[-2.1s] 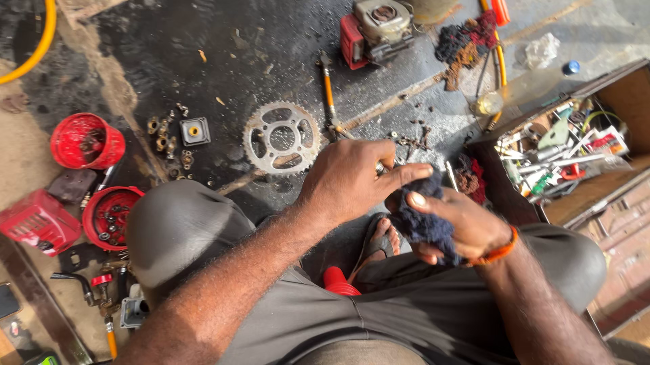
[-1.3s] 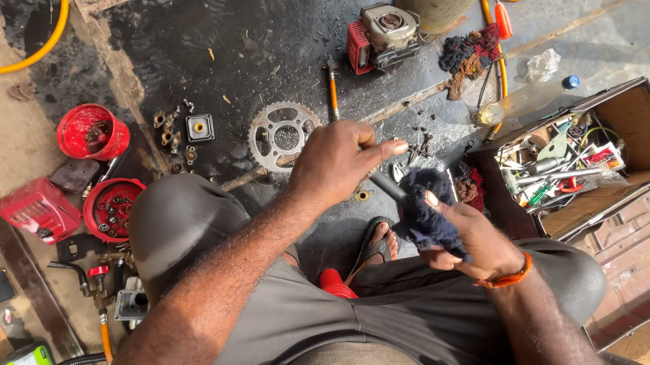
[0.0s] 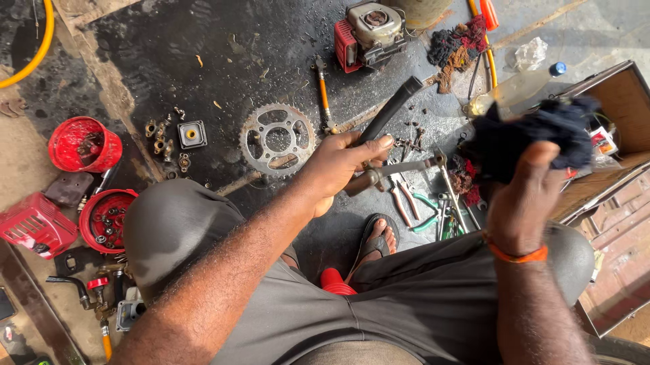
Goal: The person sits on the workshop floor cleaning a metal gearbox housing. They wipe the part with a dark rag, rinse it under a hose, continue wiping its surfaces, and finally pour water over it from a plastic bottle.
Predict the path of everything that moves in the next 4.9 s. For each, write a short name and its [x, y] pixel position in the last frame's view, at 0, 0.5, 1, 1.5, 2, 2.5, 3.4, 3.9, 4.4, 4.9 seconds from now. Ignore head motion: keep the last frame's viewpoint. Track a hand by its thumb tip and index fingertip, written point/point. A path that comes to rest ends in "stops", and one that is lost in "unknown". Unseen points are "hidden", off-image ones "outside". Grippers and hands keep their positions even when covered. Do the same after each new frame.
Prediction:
dark navy rag: [528, 137] [498, 127] [393, 153] [438, 169] [424, 167] [429, 154] [411, 170] [408, 171] [365, 156] [368, 105]
black hose assembly with metal fittings: [378, 152] [343, 111] [333, 144] [353, 139] [397, 154] [185, 61] [208, 134] stops
left hand: [388, 141]/[384, 156] [344, 93]/[347, 119] [338, 108]/[330, 148] [364, 158]/[360, 164] [366, 182]/[366, 160] [152, 69]/[153, 66] [187, 142]/[187, 156] [199, 172]/[215, 178] [74, 183]/[119, 180] [338, 95]/[358, 99]
right hand: [545, 137]/[507, 127] [523, 113]/[500, 107] [397, 158]/[397, 143] [457, 136]/[432, 138] [432, 125]/[425, 127] [432, 120]/[420, 121] [413, 135]/[403, 140] [403, 148]/[394, 139] [338, 135]/[365, 132] [344, 97]/[336, 79]

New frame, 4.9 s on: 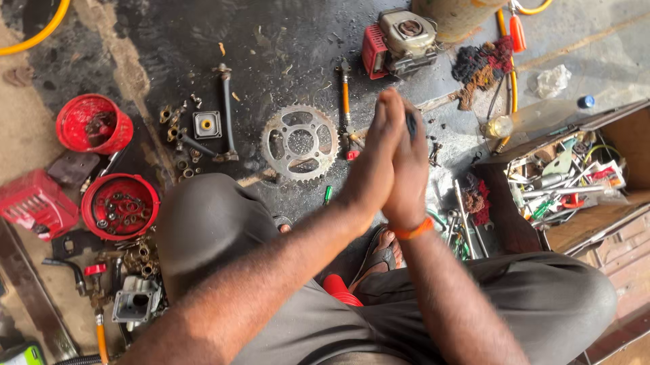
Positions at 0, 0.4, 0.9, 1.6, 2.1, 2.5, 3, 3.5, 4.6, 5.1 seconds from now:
dark navy rag: [410, 124] [358, 163] [419, 142] [413, 152] [433, 215] [397, 210] [399, 199] [443, 208] [401, 197] [400, 280]
orange hose assembly with red valve and bent pipe: [346, 120] [346, 120] [346, 120] [368, 112] [358, 114] [376, 109] [376, 122] [352, 82] [390, 112] [360, 71]
left hand: [383, 111]/[393, 113] [331, 78]/[363, 104] [328, 50]/[327, 54] [358, 75]/[337, 89] [378, 122]/[375, 132] [394, 124]/[379, 133] [394, 143]/[380, 153] [371, 101]/[357, 114] [417, 127]/[395, 134] [383, 88]/[374, 100]
right hand: [390, 114]/[380, 93] [362, 180]/[358, 140] [403, 112]/[407, 123] [403, 125]/[397, 139] [426, 213]/[416, 199] [412, 200]/[400, 168] [379, 204]/[389, 183] [434, 198]/[426, 196] [396, 200]/[382, 217] [414, 293]/[383, 293]

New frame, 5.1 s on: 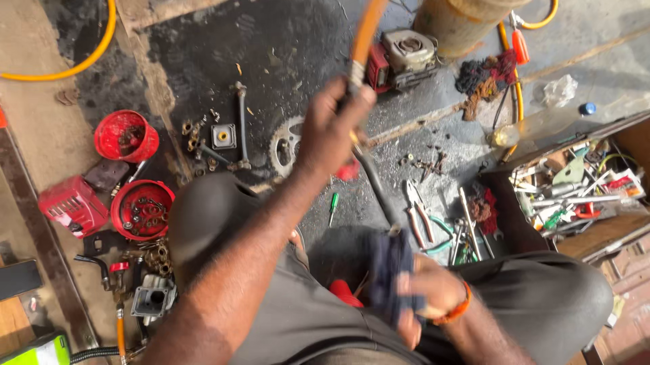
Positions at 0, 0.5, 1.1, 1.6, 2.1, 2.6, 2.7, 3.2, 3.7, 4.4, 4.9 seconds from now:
dark navy rag: [391, 272] [393, 187] [429, 183] [392, 213] [401, 187] [445, 197] [441, 191] [432, 198] [374, 208] [442, 206] [445, 201]
orange hose assembly with red valve and bent pipe: [354, 81] [381, 117] [361, 103] [399, 138] [420, 155] [404, 153] [405, 152] [407, 147] [391, 151] [389, 140] [389, 136]
left hand: [369, 93]/[362, 104] [397, 127]/[380, 135] [356, 98]/[365, 130] [388, 134]/[401, 147] [391, 146]/[405, 162] [387, 143]/[400, 168] [392, 147]/[398, 163] [388, 141]/[402, 163] [385, 159]/[389, 175] [386, 147]/[392, 164] [386, 146]/[392, 159]
right hand: [403, 282]/[376, 285] [379, 211]/[381, 234] [431, 190]/[420, 175] [383, 220]/[394, 241] [402, 201]/[412, 180] [436, 211]/[438, 182] [430, 203]/[445, 171] [431, 202]/[438, 177] [375, 247]/[365, 222] [451, 205]/[450, 184] [454, 203]/[448, 179]

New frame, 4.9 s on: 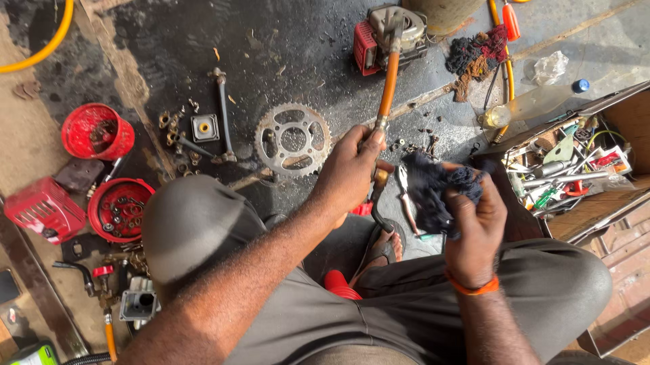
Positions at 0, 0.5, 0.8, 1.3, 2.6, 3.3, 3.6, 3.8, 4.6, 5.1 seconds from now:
dark navy rag: [441, 191] [426, 199] [374, 206] [416, 217] [382, 184] [377, 195] [397, 178] [381, 192] [414, 226] [402, 209]
orange hose assembly with red valve and bent pipe: [380, 125] [382, 119] [368, 123] [353, 109] [366, 118] [364, 125] [378, 123] [374, 122] [341, 93] [355, 95]
left hand: [378, 135]/[384, 148] [381, 133]/[386, 144] [369, 129]/[373, 141] [352, 119]/[362, 136] [377, 119]/[383, 146] [374, 122]/[381, 156] [386, 123]/[399, 152] [386, 126]/[393, 158] [358, 92]/[367, 120] [349, 100]/[375, 136]
right hand: [450, 193]/[444, 168] [441, 200]/[428, 184] [391, 223]/[383, 194] [433, 204]/[419, 195] [383, 218]/[390, 181] [399, 216]/[389, 208] [405, 203]/[409, 177] [386, 240]/[394, 225] [415, 233]/[413, 218] [413, 220]/[414, 211]

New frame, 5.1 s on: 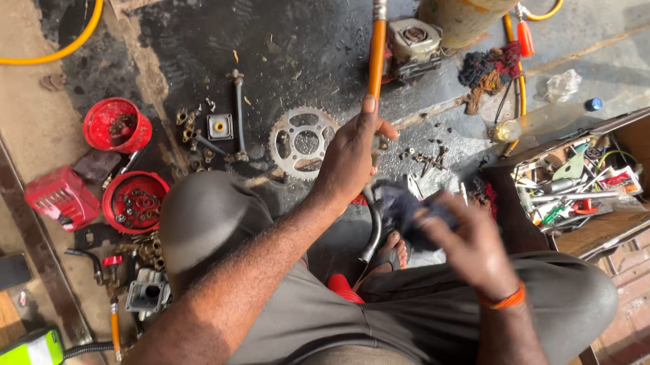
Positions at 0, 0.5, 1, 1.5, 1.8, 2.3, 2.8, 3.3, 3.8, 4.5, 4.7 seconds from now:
dark navy rag: [411, 215] [408, 192] [464, 177] [402, 196] [405, 199] [384, 208] [442, 184] [424, 187] [446, 164] [519, 176] [411, 173]
orange hose assembly with red valve and bent pipe: [373, 101] [407, 146] [408, 164] [397, 161] [411, 160] [383, 166] [403, 172] [391, 158] [444, 170] [438, 156] [449, 162]
left hand: [367, 106]/[389, 142] [395, 150]/[396, 157] [402, 146]/[399, 154] [382, 146]/[380, 149] [403, 156]/[393, 160] [371, 145]/[374, 158] [391, 144]/[401, 151] [378, 131]/[380, 130] [458, 222]/[406, 140] [410, 193]/[393, 177] [387, 192]/[387, 184]
right hand: [422, 226]/[424, 218] [396, 194]/[398, 174] [443, 181]/[459, 163] [387, 220]/[397, 209] [402, 228]/[399, 208] [378, 222]/[382, 212] [448, 184]/[451, 174] [419, 207]/[427, 200] [435, 178]/[428, 166] [494, 174]/[507, 168] [407, 197]/[423, 174]

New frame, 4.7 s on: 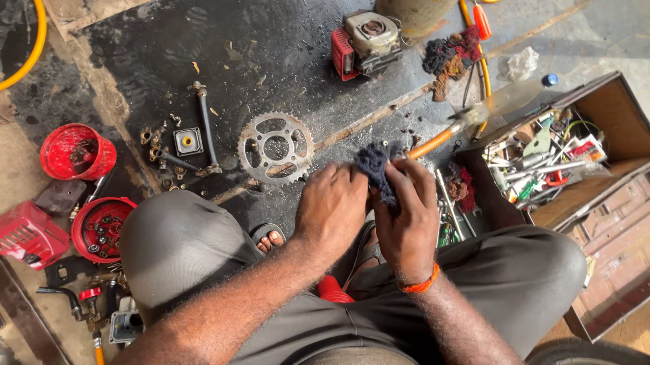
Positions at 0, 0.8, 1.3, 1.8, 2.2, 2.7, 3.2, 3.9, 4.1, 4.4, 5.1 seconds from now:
dark navy rag: [378, 168] [427, 153] [394, 171] [419, 172] [476, 150] [495, 145] [466, 160] [402, 183] [390, 185] [369, 206] [421, 161]
orange hose assembly with red valve and bent pipe: [414, 153] [402, 148] [434, 143] [401, 200] [430, 193] [423, 201] [411, 210] [428, 164] [405, 162] [375, 154] [393, 187]
left hand: [359, 189]/[357, 181] [388, 187]/[364, 175] [371, 203]/[365, 188] [389, 221]/[372, 208] [407, 228]/[388, 213] [397, 228]/[395, 241] [383, 217]/[385, 242] [371, 200]/[361, 177] [385, 175]/[367, 139] [379, 151]/[382, 155] [396, 200]/[388, 194]
right hand: [377, 192]/[388, 168] [440, 178]/[439, 145] [417, 155]/[405, 148] [437, 163]/[414, 151] [508, 139]/[485, 129] [515, 137]/[479, 122] [490, 147]/[453, 133] [415, 199]/[406, 182] [391, 205]/[388, 186] [376, 231]/[383, 221] [419, 185]/[416, 164]

